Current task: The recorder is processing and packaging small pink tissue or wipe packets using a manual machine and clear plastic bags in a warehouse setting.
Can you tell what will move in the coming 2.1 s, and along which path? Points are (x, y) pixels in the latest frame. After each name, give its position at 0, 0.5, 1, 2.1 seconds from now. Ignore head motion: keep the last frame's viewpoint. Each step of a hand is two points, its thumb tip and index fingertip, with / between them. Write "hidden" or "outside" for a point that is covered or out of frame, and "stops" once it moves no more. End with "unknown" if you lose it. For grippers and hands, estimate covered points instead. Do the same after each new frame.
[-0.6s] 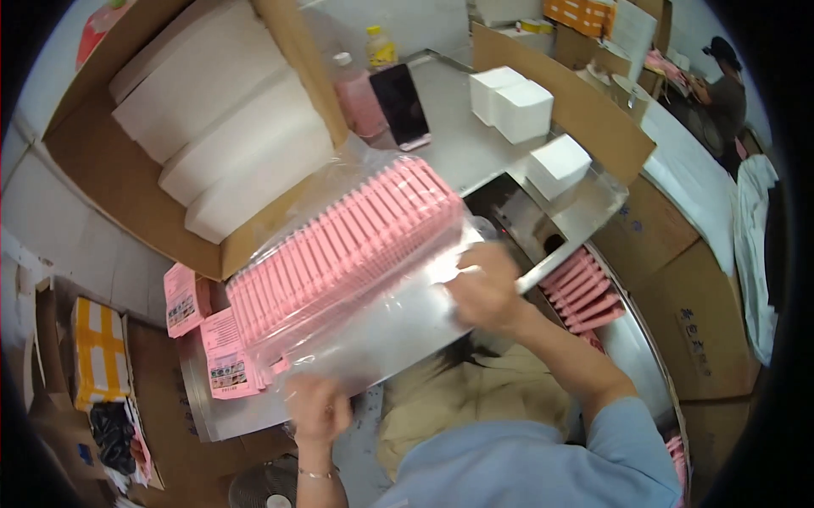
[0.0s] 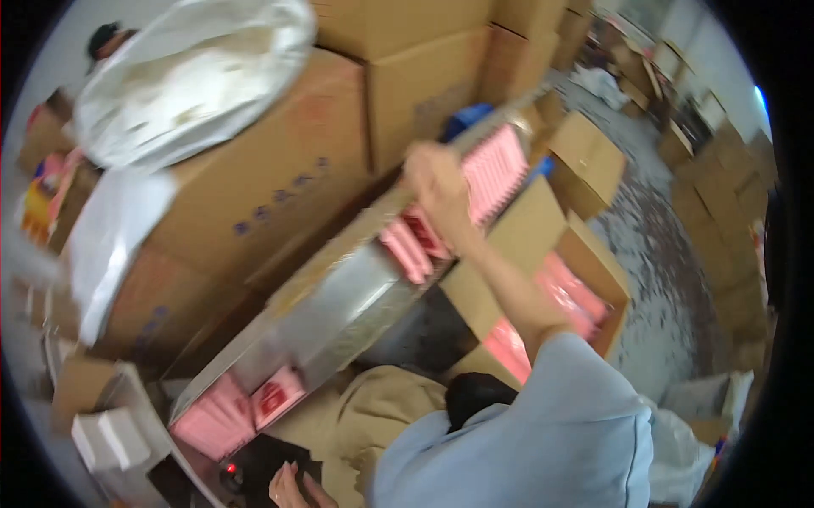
row of pink tissue packets: (468, 193) (415, 236) (314, 340) (301, 345)
left hand: (298, 481)/(279, 472) (377, 312)/(321, 302) (296, 386)/(264, 374) (329, 349)/(276, 355)
right hand: (405, 184)/(412, 169) (459, 177)/(481, 161) (393, 263)/(412, 220) (375, 292)/(397, 233)

